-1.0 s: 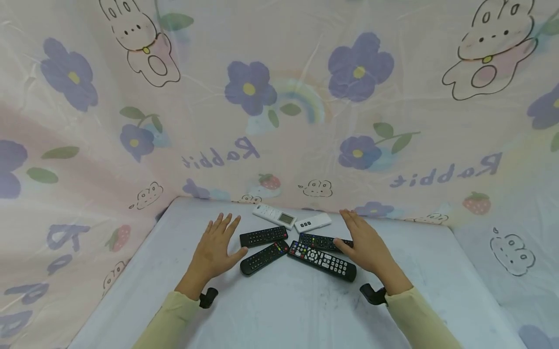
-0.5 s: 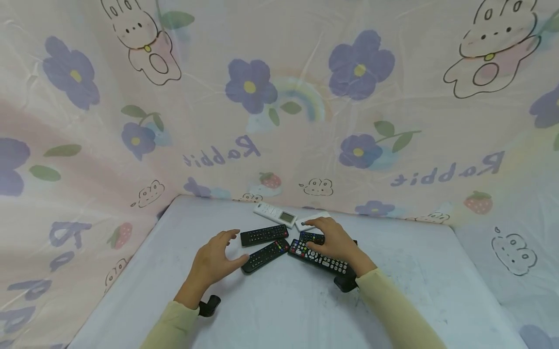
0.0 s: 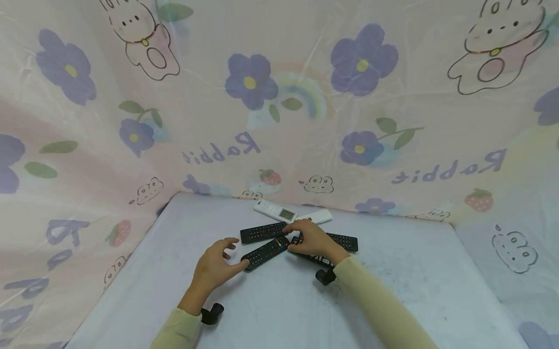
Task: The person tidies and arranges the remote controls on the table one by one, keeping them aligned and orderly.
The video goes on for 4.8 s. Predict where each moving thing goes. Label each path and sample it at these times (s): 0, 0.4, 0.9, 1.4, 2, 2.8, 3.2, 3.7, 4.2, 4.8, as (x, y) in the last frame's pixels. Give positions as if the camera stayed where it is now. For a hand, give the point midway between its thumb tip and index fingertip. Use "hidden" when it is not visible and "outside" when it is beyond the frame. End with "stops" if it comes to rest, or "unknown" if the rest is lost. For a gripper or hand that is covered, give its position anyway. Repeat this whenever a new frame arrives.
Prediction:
black remote with rounded ends: (266, 253) (264, 253) (263, 252) (263, 253) (263, 255) (257, 261) (249, 267) (242, 272) (237, 274) (237, 272)
left hand: (245, 252) (247, 256) (249, 261) (250, 264) (251, 270) (247, 277) (241, 284) (234, 290) stops
right hand: (288, 241) (283, 244) (282, 246) (282, 246) (281, 247) (274, 248) (266, 251) (256, 255) (250, 256) (249, 255)

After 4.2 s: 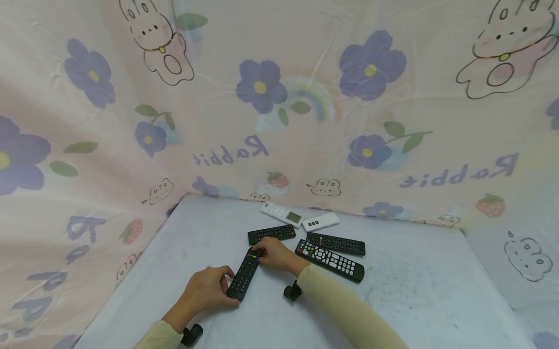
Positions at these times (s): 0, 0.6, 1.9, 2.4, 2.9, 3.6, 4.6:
left hand: (238, 294) (239, 291) (246, 241) (251, 239) (253, 239) (252, 236) (253, 241)
right hand: (257, 257) (257, 256) (293, 232) (292, 233) (292, 234) (292, 231) (294, 230)

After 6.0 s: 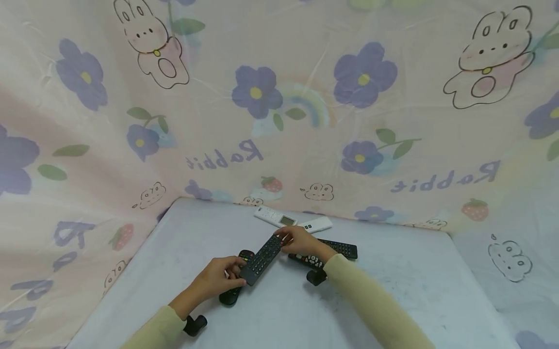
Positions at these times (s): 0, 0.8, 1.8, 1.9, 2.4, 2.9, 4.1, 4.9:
black rectangular remote with small buttons: (262, 259) (256, 278) stops
large black remote with white buttons: (310, 260) (310, 260) (310, 260) (310, 260) (310, 260) (310, 260) (324, 263) (324, 263)
left hand: (248, 277) (246, 300) (246, 301) (247, 300) (252, 275) (279, 254) (299, 252) (299, 252)
right hand: (280, 244) (267, 258) (263, 259) (263, 259) (277, 250) (310, 254) (349, 272) (350, 275)

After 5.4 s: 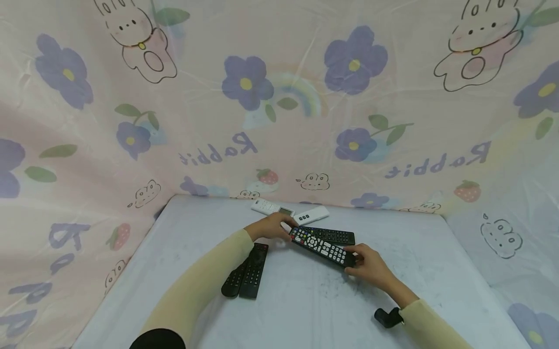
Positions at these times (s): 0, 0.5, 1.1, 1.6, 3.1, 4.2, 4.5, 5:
large black remote with white buttons: (321, 248) (312, 253) (294, 264) (277, 269) (272, 270) stops
left hand: (297, 235) (289, 234) (281, 236) (278, 237) (270, 231) (259, 205) stops
right hand: (347, 262) (332, 270) (304, 286) (282, 291) (280, 284) (293, 215) stops

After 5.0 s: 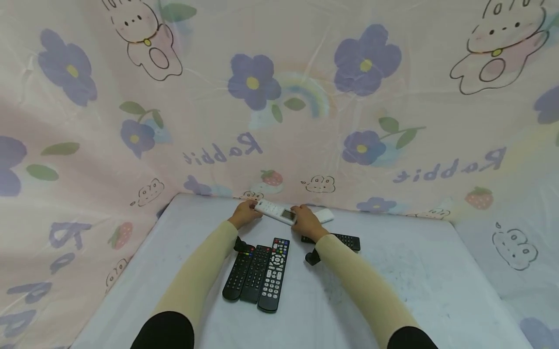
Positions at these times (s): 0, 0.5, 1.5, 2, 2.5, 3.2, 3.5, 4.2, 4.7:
white remote with display screen: (276, 211) (275, 211) (274, 209) (282, 215) (287, 224) (291, 231) (290, 233) (288, 252) (292, 260)
left hand: (261, 209) (261, 209) (259, 207) (264, 213) (268, 221) (270, 238) (269, 242) (273, 265) (278, 276)
right hand: (295, 219) (294, 220) (293, 218) (302, 221) (309, 229) (319, 228) (319, 228) (313, 237) (312, 240)

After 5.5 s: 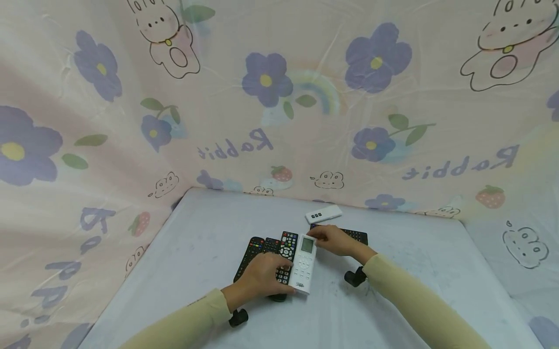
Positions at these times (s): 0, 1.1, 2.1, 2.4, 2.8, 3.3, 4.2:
slim black remote with colored buttons: (347, 236) (347, 236) (347, 236) (347, 236) (347, 236) (338, 230) (337, 230)
left hand: (297, 281) (298, 283) (298, 284) (299, 283) (299, 254) (310, 236) (317, 231)
right hand: (314, 241) (312, 245) (310, 248) (310, 247) (322, 242) (348, 235) (362, 237)

